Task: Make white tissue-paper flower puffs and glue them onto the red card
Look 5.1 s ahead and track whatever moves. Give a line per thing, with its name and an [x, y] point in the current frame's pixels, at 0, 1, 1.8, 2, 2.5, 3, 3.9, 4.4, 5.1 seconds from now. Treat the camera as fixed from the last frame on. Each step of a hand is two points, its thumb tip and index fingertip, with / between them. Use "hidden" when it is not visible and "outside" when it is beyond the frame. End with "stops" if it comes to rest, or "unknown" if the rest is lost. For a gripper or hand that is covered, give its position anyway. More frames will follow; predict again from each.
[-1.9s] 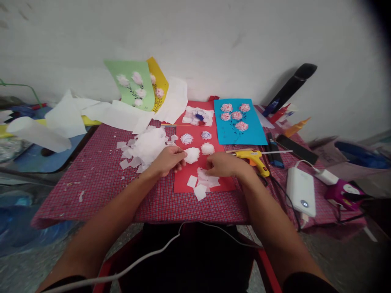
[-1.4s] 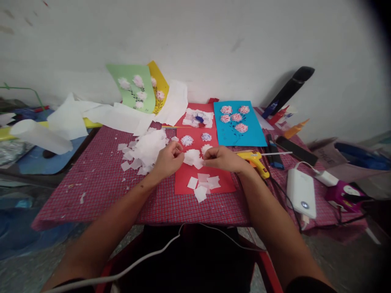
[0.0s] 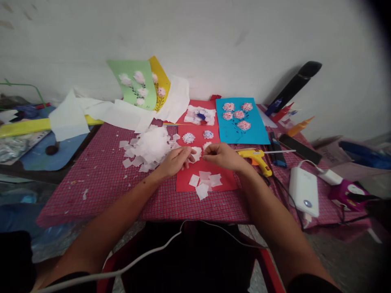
white tissue paper square: [194, 181] [193, 181] [193, 156] [194, 155] [196, 155] [196, 154] [194, 155] [196, 154] [195, 151]
left hand: [191, 147]/[195, 154] [191, 181]/[191, 182] [193, 151]/[189, 158] [192, 150]/[189, 153] [196, 160]/[196, 156] [194, 156]/[195, 156] [192, 155]/[193, 158] [192, 155]/[193, 158] [187, 151]/[185, 154]
right hand: [203, 158]/[206, 160] [201, 156]/[204, 158] [197, 154]/[200, 158] [199, 151]/[203, 157] [198, 151]/[201, 158] [196, 156]/[200, 158] [193, 159]/[199, 159] [195, 155]/[199, 161] [204, 151]/[208, 156]

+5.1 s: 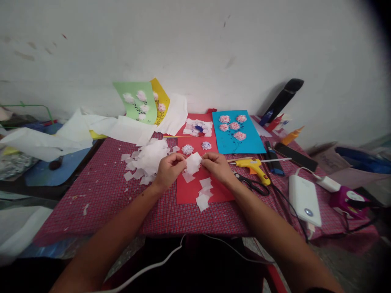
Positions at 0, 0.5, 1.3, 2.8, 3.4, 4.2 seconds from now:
white tissue paper square: [194, 162] [200, 154] [194, 165] stops
left hand: [186, 163]/[185, 165] [186, 168]/[189, 168] [193, 165]/[191, 167] [195, 170]/[193, 170] [193, 166]/[192, 167] [192, 167]/[192, 168]
right hand: [202, 162]/[206, 167] [206, 158]/[209, 163] [199, 166]/[201, 168] [195, 165]/[200, 170] [195, 167]/[195, 169] [195, 167]/[197, 172]

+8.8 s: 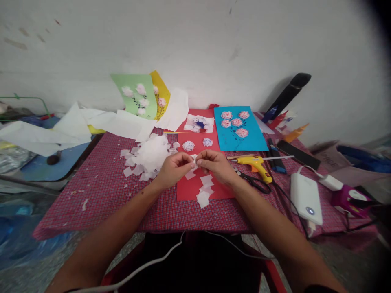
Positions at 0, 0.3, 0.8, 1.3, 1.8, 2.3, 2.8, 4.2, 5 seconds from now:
right hand: [197, 162]/[198, 162] [196, 162]/[199, 164] [195, 162]/[200, 165] [200, 162]/[203, 162] [198, 163]/[199, 166] [198, 164]/[198, 167] [198, 163]/[199, 166] [196, 168]/[200, 171] [197, 159]/[199, 165]

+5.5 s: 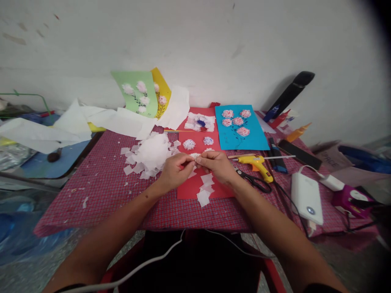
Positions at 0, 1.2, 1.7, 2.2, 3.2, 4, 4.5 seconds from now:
white tissue paper square: [195, 160] [194, 161] [194, 161] [194, 163] [194, 162] [185, 148] [184, 149]
left hand: [194, 162]/[196, 164] [192, 162]/[195, 166] [192, 162]/[194, 167] [192, 163]/[193, 168] [185, 158]/[187, 162] [179, 151]/[181, 153] [183, 151]/[183, 153]
right hand: [196, 159]/[197, 164] [196, 161]/[198, 165] [195, 162]/[198, 166] [194, 166]/[197, 166] [204, 161]/[206, 163] [205, 155]/[208, 159] [200, 161]/[199, 164]

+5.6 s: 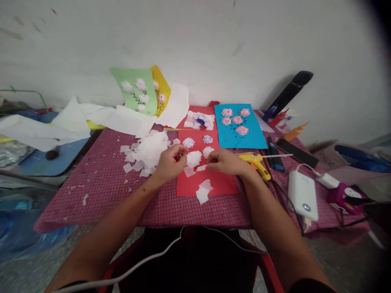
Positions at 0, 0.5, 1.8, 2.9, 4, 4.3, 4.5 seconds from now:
left hand: [187, 157]/[188, 153] [195, 162]/[193, 168] [197, 165]/[195, 166] stops
right hand: [211, 167]/[211, 168] [205, 162]/[206, 163] [198, 170]/[199, 168] [198, 167]/[200, 169] stops

